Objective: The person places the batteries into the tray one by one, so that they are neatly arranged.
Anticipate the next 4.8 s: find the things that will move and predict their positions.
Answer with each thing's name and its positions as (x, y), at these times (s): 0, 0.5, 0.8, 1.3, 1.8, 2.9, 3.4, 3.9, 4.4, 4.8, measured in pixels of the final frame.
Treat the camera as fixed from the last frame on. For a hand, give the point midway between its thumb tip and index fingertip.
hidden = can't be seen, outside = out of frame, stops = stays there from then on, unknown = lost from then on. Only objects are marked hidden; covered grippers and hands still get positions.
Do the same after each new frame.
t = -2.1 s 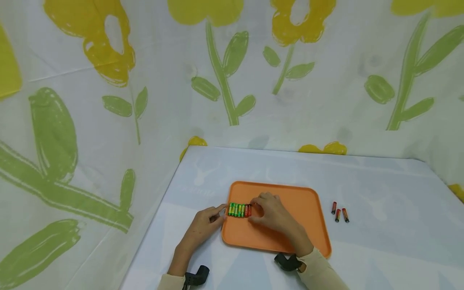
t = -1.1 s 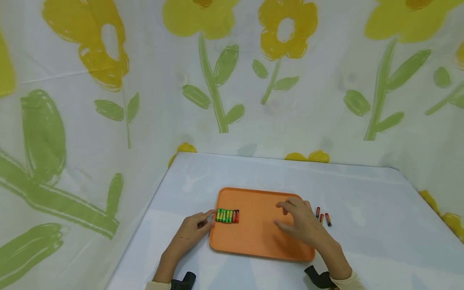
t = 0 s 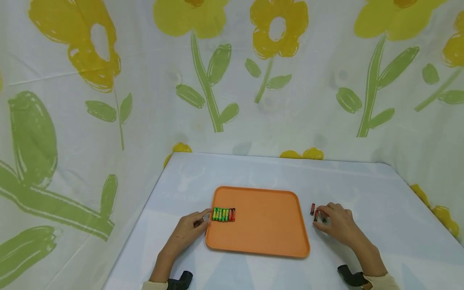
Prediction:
red-orange battery: (316, 216) (316, 215) (313, 215) (301, 216) (285, 213) (255, 213) (247, 213) (240, 214) (238, 215) (237, 215)
right hand: (314, 221) (314, 221) (312, 221) (299, 220) (284, 219) (253, 218) (245, 219) (238, 219) (235, 219) (234, 218)

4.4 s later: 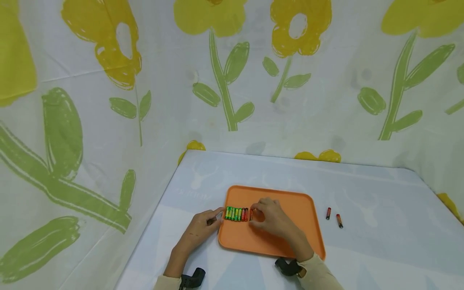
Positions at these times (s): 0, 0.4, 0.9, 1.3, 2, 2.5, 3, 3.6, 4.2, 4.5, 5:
red and black battery: (328, 213) (328, 213) (328, 213) (328, 213) (328, 213) (328, 213) (330, 211) (323, 205) (292, 205) (281, 205) (272, 206)
right hand: (248, 219) (247, 219) (254, 216) (270, 212) (306, 206) (326, 208) (328, 216) (321, 210) (291, 211) (280, 210) (270, 210)

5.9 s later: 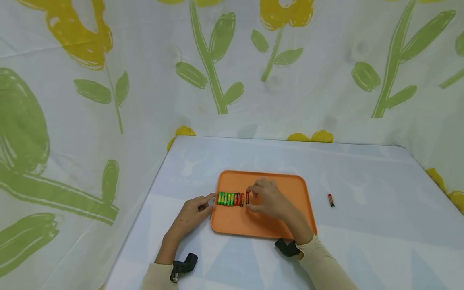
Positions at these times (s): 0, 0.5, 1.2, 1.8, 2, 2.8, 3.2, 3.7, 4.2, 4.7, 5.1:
red-orange battery: (331, 200) (331, 200) (331, 200) (331, 200) (331, 200) (331, 200) (331, 200) (330, 198) (311, 197) (289, 195) (274, 195)
right hand: (245, 202) (243, 203) (243, 203) (260, 199) (271, 199) (320, 200) (330, 202) (327, 203) (310, 201) (288, 201) (274, 199)

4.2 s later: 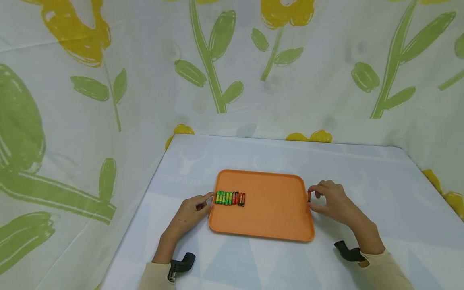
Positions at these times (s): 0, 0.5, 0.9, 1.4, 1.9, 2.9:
red-orange battery: (310, 197) (288, 195) (273, 194) (261, 196) (252, 198) (246, 199)
right hand: (308, 201) (287, 201) (272, 199) (260, 201) (252, 203) (245, 204)

